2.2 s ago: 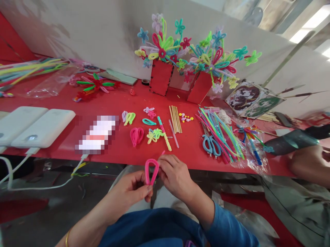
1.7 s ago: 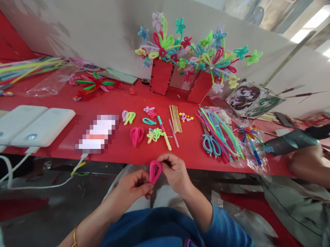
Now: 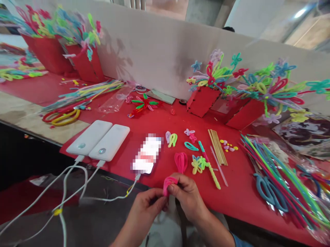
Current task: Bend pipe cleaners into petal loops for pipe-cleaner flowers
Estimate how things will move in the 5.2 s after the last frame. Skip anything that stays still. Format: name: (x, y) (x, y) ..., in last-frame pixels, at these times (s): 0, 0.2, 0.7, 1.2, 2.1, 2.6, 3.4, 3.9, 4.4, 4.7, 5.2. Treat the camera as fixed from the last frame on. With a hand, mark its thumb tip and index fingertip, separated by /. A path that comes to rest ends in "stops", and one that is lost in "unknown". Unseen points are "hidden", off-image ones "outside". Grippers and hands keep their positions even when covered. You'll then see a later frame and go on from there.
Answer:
pink pipe-cleaner petal: (169, 185) (169, 183) (175, 178) (197, 197) (193, 200) (190, 195) (193, 188) (190, 187) (189, 185) (198, 192) (193, 186)
left hand: (171, 195)/(170, 204) (171, 193)/(171, 197) (186, 195)/(182, 195) (203, 212)/(196, 213) (197, 211)/(192, 217) (192, 207)/(191, 210) (203, 206)/(199, 204) (208, 205)/(199, 202) (204, 197)/(196, 199) (215, 210)/(207, 205) (211, 200)/(201, 197)
right hand: (168, 184)/(169, 191) (173, 181)/(171, 183) (184, 194)/(183, 203) (196, 197)/(196, 197) (194, 199)/(191, 201) (199, 190)/(194, 192) (204, 208)/(202, 212) (206, 206)/(204, 211) (202, 203)/(197, 207) (212, 205)/(212, 210) (209, 205)/(204, 207)

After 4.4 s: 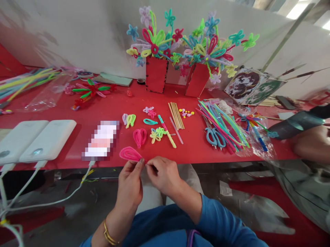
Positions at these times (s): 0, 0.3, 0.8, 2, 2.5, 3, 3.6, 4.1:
pink pipe-cleaner petal: (131, 154) (138, 157) (132, 154) (136, 160) (136, 162) (129, 138) (135, 135) (131, 137)
left hand: (145, 159)/(141, 163) (152, 164)/(150, 164) (147, 159)/(144, 159) (150, 168)/(148, 165) (151, 168)/(148, 166) (133, 147)/(129, 144) (136, 144)/(136, 140) (141, 148)/(143, 144)
right hand: (149, 164)/(147, 169) (152, 162)/(154, 166) (148, 163)/(147, 166) (151, 168)/(151, 172) (151, 168)/(153, 176) (154, 169)/(154, 173) (154, 152)/(148, 149) (149, 143)/(146, 144)

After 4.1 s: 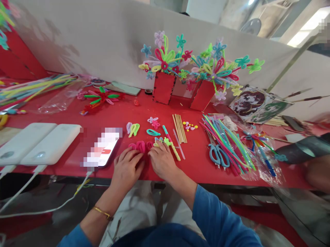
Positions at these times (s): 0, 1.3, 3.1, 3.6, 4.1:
right hand: (151, 156)/(147, 156) (151, 152)/(147, 151) (225, 153)/(221, 146) (232, 149)/(231, 151) (232, 148)/(229, 149)

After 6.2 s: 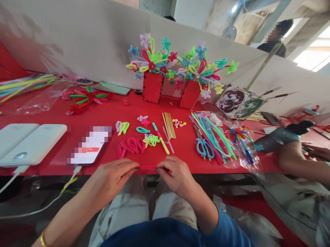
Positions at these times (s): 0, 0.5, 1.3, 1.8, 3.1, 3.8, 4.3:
long pink pipe cleaner: (148, 168) (154, 165) (154, 178) (152, 174) (149, 169) (148, 173) (140, 160)
left hand: (135, 169)/(140, 167) (134, 168)/(136, 168) (155, 184)/(156, 190) (155, 178)/(157, 181) (152, 174)/(153, 181) (149, 180)/(153, 181) (143, 166)/(143, 163)
right hand: (159, 168)/(156, 170) (159, 167)/(158, 170) (156, 168)/(155, 167) (153, 167)/(156, 169) (151, 173)/(150, 175) (147, 179)/(146, 182) (148, 167)/(146, 168)

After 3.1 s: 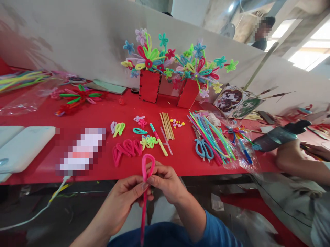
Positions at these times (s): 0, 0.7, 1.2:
long pink pipe cleaner: (146, 176) (145, 181) (136, 167)
left hand: (150, 182)/(150, 189) (147, 189)/(151, 189) (139, 173)/(139, 170)
right hand: (148, 181)/(148, 182) (143, 188)/(143, 191) (145, 175)/(143, 175)

